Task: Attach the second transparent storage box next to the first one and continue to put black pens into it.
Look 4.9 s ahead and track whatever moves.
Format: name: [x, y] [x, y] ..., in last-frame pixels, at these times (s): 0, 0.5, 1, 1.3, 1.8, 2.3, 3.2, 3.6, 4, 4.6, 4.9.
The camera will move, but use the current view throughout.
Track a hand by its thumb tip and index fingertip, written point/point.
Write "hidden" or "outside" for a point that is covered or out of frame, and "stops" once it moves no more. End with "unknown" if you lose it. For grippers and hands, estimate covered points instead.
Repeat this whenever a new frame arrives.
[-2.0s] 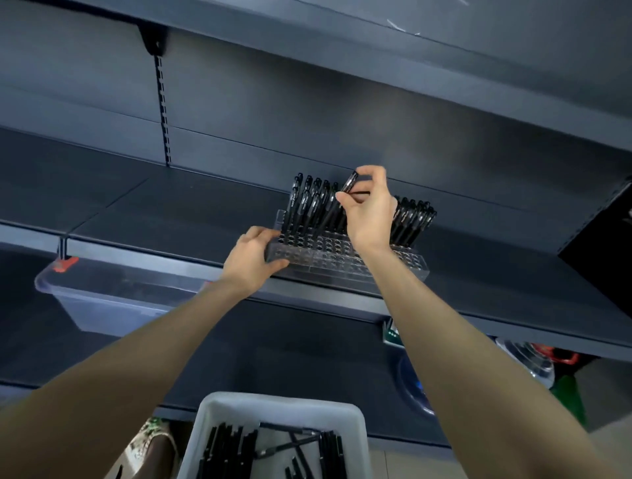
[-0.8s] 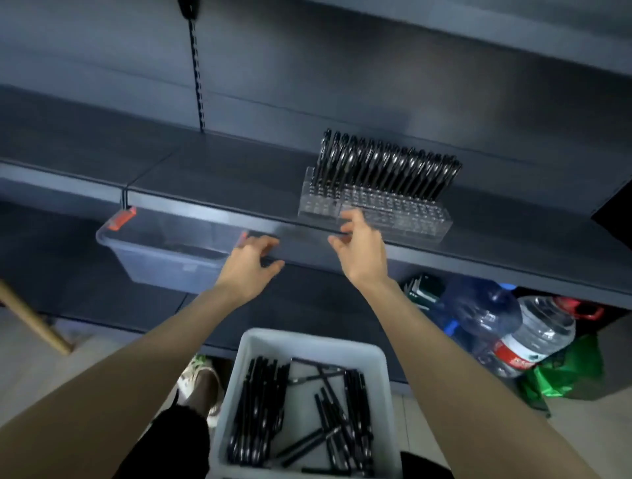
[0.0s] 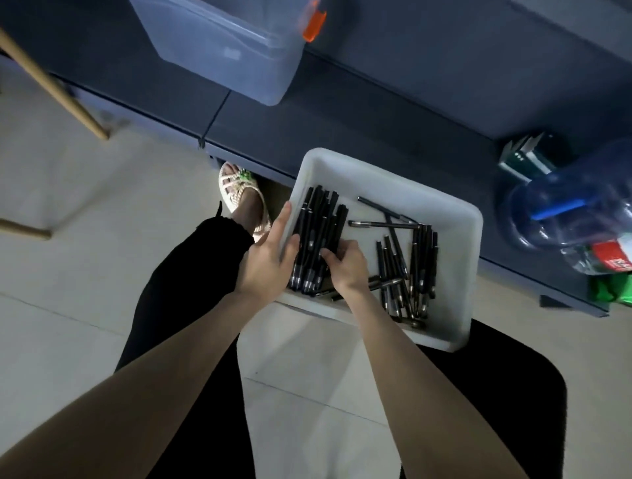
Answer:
black pen: [331, 247] [361, 224] outside outside outside outside hidden hidden hidden hidden hidden
black pen: hidden hidden hidden hidden hidden hidden hidden hidden hidden [338, 250] [369, 220]
left hand: [297, 231]/[284, 197] [306, 225]/[296, 184] outside outside outside outside outside [321, 199]/[314, 165] [303, 243]/[289, 202] [298, 243]/[288, 205] [316, 230]/[314, 194]
right hand: [324, 247]/[336, 246] [379, 237]/[371, 229] outside unknown

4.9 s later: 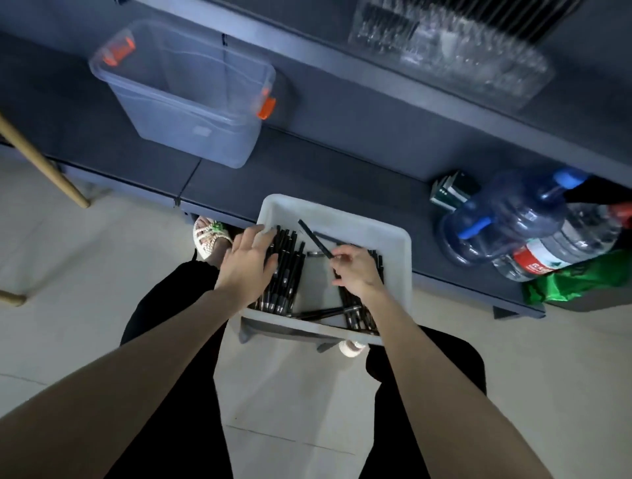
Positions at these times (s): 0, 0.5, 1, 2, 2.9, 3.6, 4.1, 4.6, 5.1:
black pen: [318, 242] [438, 87] outside outside hidden hidden hidden hidden hidden
black pen: hidden hidden hidden hidden hidden [326, 300] [320, 309] [423, 165] [450, 94]
left hand: [274, 252]/[271, 224] [381, 116]/[386, 110] [414, 5]/outside [397, 14]/[393, 7] [301, 273]/[292, 258] [296, 294]/[277, 311] [281, 315]/[260, 337] [371, 192]/[371, 190] [446, 14]/[450, 2]
right hand: [333, 262]/[328, 255] [462, 71]/[492, 43] outside outside [344, 267]/[349, 256] [321, 329]/[324, 318] [319, 315]/[324, 311] [405, 170]/[422, 159] [442, 109]/[455, 91]

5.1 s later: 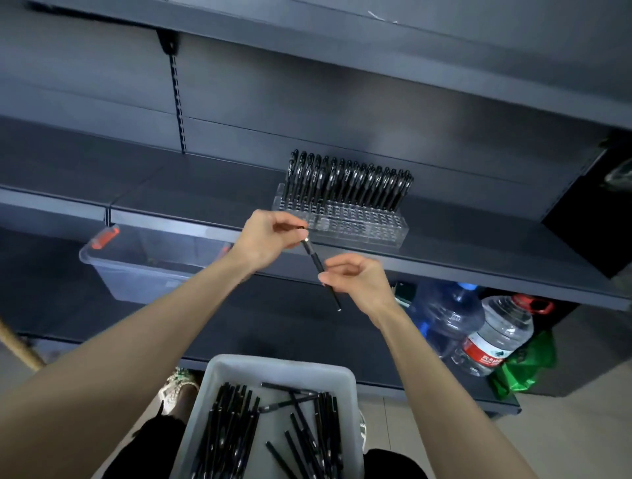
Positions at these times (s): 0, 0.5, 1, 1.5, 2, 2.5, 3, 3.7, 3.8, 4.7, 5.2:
black pen: [321, 269] [346, 213] [350, 172] [342, 182] [338, 184] hidden hidden hidden hidden hidden hidden
black pen: hidden hidden hidden hidden hidden hidden hidden [287, 433] [284, 426] [344, 241] [365, 174]
left hand: [305, 231]/[307, 224] [309, 218]/[304, 202] [300, 226]/[300, 212] [302, 224]/[299, 215] [302, 224]/[299, 217] [293, 251]/[292, 230] [252, 425]/[248, 402] [247, 449]/[246, 420] [249, 440]/[248, 413] [323, 270]/[317, 260] [311, 220]/[309, 205]
right hand: [319, 277]/[324, 267] [342, 214]/[356, 173] [349, 171]/[360, 147] [346, 188]/[347, 162] [339, 190]/[341, 165] [338, 236]/[346, 213] [299, 424]/[306, 406] [299, 449]/[297, 436] [303, 439]/[299, 429] [355, 231]/[372, 218] [371, 167]/[379, 151]

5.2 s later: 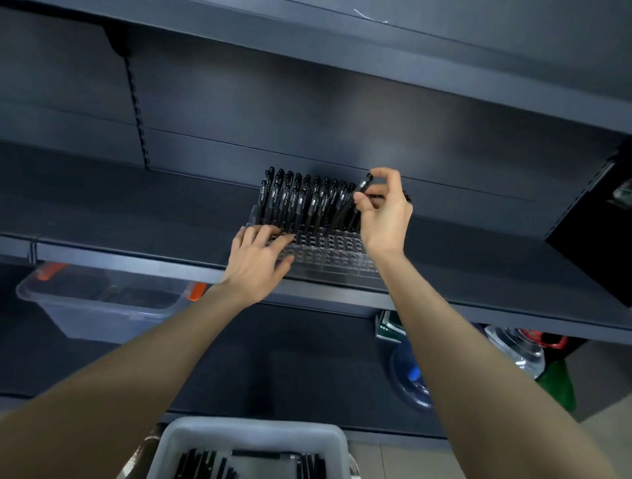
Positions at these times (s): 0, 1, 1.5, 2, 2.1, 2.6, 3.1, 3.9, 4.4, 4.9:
black pen: [354, 201] [336, 218] hidden hidden hidden hidden hidden hidden hidden hidden
black pen: outside outside outside outside outside [272, 478] [314, 360] [361, 203] [344, 209] [343, 209]
left hand: [288, 255]/[287, 236] [284, 261]/[281, 245] [235, 460]/[234, 425] outside outside outside [283, 403]/[283, 404] [297, 260]/[299, 235] [295, 262]/[293, 248] [294, 263]/[292, 251]
right hand: [360, 192]/[370, 172] [332, 226]/[343, 197] [288, 452]/[293, 428] outside outside outside/[275, 469] [314, 362]/[327, 352] [366, 192]/[376, 176] [353, 207]/[355, 188] [352, 214]/[350, 191]

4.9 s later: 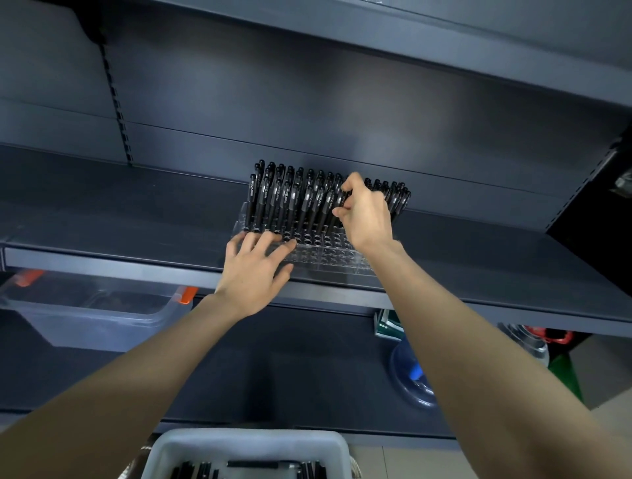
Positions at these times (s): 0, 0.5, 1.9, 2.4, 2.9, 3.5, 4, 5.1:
black pen: hidden hidden outside outside [306, 369] [378, 202] [353, 204] hidden
left hand: [287, 263]/[285, 250] [285, 266]/[284, 237] outside outside [254, 409]/[244, 408] [294, 265]/[293, 231] [291, 265]/[287, 247] [234, 450]/[235, 404]
right hand: [349, 209]/[346, 184] [341, 221]/[349, 189] outside outside [334, 357]/[344, 326] [385, 190]/[395, 178] [362, 202]/[362, 184] [296, 434]/[304, 399]

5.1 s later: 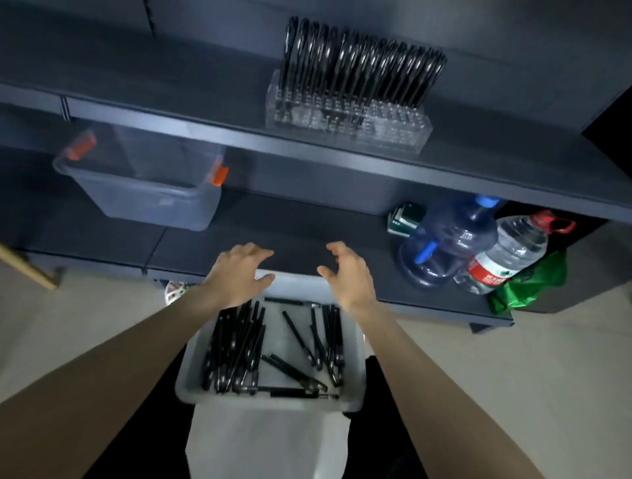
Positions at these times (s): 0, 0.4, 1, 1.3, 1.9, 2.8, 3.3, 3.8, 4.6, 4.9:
black pen: [298, 337] [298, 335] [292, 321] [315, 264] [386, 120] [390, 78] [391, 79] hidden hidden hidden
black pen: hidden hidden hidden hidden hidden hidden hidden [298, 367] [277, 358] [273, 329]
left hand: [274, 270]/[272, 244] [254, 356]/[251, 330] [261, 330]/[263, 299] [281, 278]/[284, 276] [350, 151]/[347, 131] [341, 124]/[337, 118] [346, 119]/[340, 107] [298, 230]/[298, 206] [254, 354]/[252, 326] [267, 327]/[274, 315]
right hand: [321, 265]/[328, 244] [300, 356]/[304, 342] [300, 337]/[304, 331] [324, 270]/[325, 258] [409, 92]/[426, 67] [399, 68]/[402, 45] [393, 81]/[403, 47] [347, 226]/[354, 208] [290, 372]/[288, 365] [294, 335]/[289, 324]

